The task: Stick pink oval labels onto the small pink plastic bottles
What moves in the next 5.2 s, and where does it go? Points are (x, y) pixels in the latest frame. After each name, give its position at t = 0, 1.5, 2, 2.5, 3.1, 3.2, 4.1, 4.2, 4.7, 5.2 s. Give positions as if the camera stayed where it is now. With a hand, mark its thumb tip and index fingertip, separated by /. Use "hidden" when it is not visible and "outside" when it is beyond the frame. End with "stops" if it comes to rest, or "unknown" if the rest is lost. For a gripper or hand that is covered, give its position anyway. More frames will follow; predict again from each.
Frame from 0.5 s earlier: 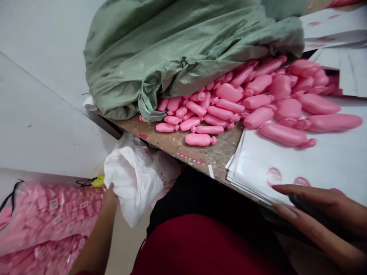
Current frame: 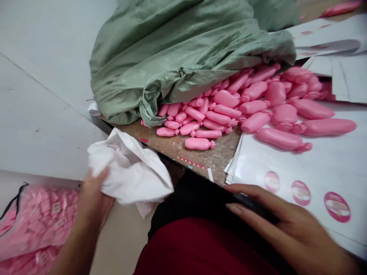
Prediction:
white plastic bag: (132, 170) hidden (160, 189) (157, 181) (160, 173) stops
black-handled label picking tool: (255, 208) hidden hidden hidden (356, 205) (333, 196) (312, 186) (312, 186) (314, 187) (318, 187)
small pink plastic bottle: (198, 144) (198, 144) (198, 144) (198, 144) (205, 141) (204, 141) (279, 156) stops

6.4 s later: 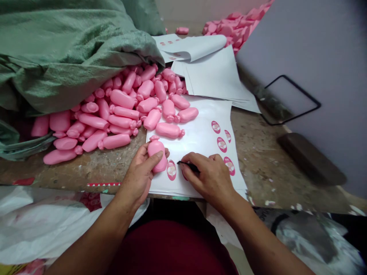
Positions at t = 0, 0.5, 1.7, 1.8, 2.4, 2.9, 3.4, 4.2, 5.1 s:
black-handled label picking tool: (189, 166) (188, 168) hidden hidden hidden hidden hidden (195, 166) (201, 165)
small pink plastic bottle: (157, 155) (157, 155) (163, 172) (163, 173) (163, 173) (162, 174) (162, 174) (164, 180) (61, 218)
pink oval label: (171, 170) (171, 170) (170, 183) (168, 183) (166, 182) (165, 181) (165, 181) (166, 186) hidden
left hand: (164, 150)/(158, 143) (165, 150)/(158, 144) (151, 152)/(168, 153) (148, 154)/(168, 154) (148, 154)/(168, 154) (149, 157)/(166, 155) (161, 163)/(165, 153) (178, 209)/(170, 161) (77, 211)/(78, 188)
right hand: (183, 163)/(182, 164) (180, 165)/(180, 167) (176, 173)/(172, 165) (175, 174)/(173, 165) (171, 172)/(172, 164) (170, 170)/(170, 164) (169, 170)/(168, 164) (176, 169)/(177, 160) (180, 168)/(182, 158)

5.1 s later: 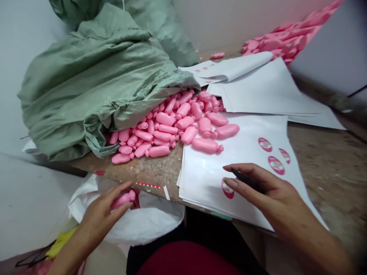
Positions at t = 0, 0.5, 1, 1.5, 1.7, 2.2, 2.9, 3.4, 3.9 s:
black-handled label picking tool: (247, 180) (255, 190) (240, 185) (254, 189) (252, 188) (248, 186) (256, 189) (248, 207) (244, 208)
small pink plastic bottle: (158, 151) (162, 150) (191, 165) (215, 166) (208, 164) (207, 169) (234, 204) (235, 224) (232, 225)
left hand: (134, 198)/(133, 182) (163, 152)/(167, 144) (193, 170)/(187, 159) (227, 176)/(217, 161) (215, 160)/(213, 160) (210, 161)/(210, 160) (229, 207)/(247, 199) (221, 218)/(243, 212) (220, 219)/(238, 213)
right hand: (223, 178)/(224, 171) (242, 183)/(235, 181) (232, 179)/(228, 179) (243, 181)/(239, 183) (244, 180)/(240, 184) (239, 178)/(235, 182) (247, 183)/(239, 181) (248, 204)/(238, 202) (244, 204)/(238, 205)

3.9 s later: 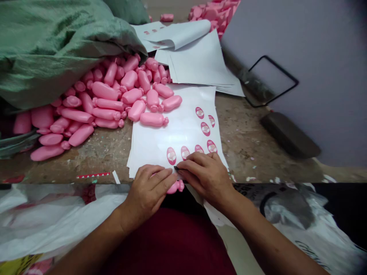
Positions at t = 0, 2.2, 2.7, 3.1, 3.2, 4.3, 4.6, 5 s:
black-handled label picking tool: (181, 170) hidden hidden hidden (261, 248) (172, 184) (170, 183) (170, 182)
small pink plastic bottle: (173, 186) hidden hidden hidden hidden (144, 187) stops
pink oval label: (171, 156) hidden hidden hidden (188, 211) (149, 193) stops

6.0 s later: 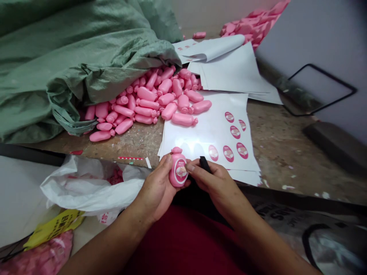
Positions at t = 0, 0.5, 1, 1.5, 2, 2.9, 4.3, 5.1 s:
black-handled label picking tool: (204, 164) (204, 164) (210, 171) (202, 161) (196, 182) (181, 173) (175, 171) (191, 165)
small pink plastic bottle: (178, 168) (177, 168) (167, 163) (178, 175) (172, 171) (168, 159) (161, 159) (167, 162)
pink oval label: (181, 172) (180, 173) (170, 168) (178, 178) (171, 174) (169, 158) (165, 156) (173, 158)
left hand: (171, 155)/(180, 152) (180, 157)/(181, 153) (174, 155)/(169, 148) (198, 193)/(186, 160) (170, 157)/(175, 152) (160, 146)/(170, 145) (156, 147)/(156, 146) (166, 152)/(162, 146)
right hand: (185, 164)/(186, 174) (184, 163)/(185, 174) (193, 172)/(180, 171) (177, 166)/(179, 158) (181, 176)/(172, 164) (179, 172)/(173, 169) (177, 171)/(169, 167) (178, 162)/(178, 170)

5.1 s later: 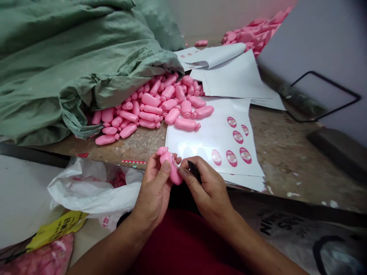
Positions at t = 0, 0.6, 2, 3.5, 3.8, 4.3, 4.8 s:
black-handled label picking tool: (193, 170) (193, 168) (192, 169) (196, 160) (196, 160) (209, 151) (190, 165)
small pink plastic bottle: (170, 167) (167, 166) (155, 167) (160, 167) (158, 169) (159, 169) (168, 171)
pink oval label: (175, 163) (174, 163) (175, 155) (174, 168) (175, 168) (190, 159) (171, 175)
left hand: (169, 157)/(165, 151) (165, 158)/(160, 149) (162, 159)/(155, 151) (168, 158)/(161, 149) (177, 170)/(162, 155) (169, 160)/(161, 152) (156, 151)/(169, 153)
right hand: (181, 167)/(181, 174) (181, 166)/(180, 172) (192, 161)/(182, 162) (181, 163)/(181, 168) (179, 166)/(182, 167) (190, 154)/(194, 163) (176, 168)/(176, 171)

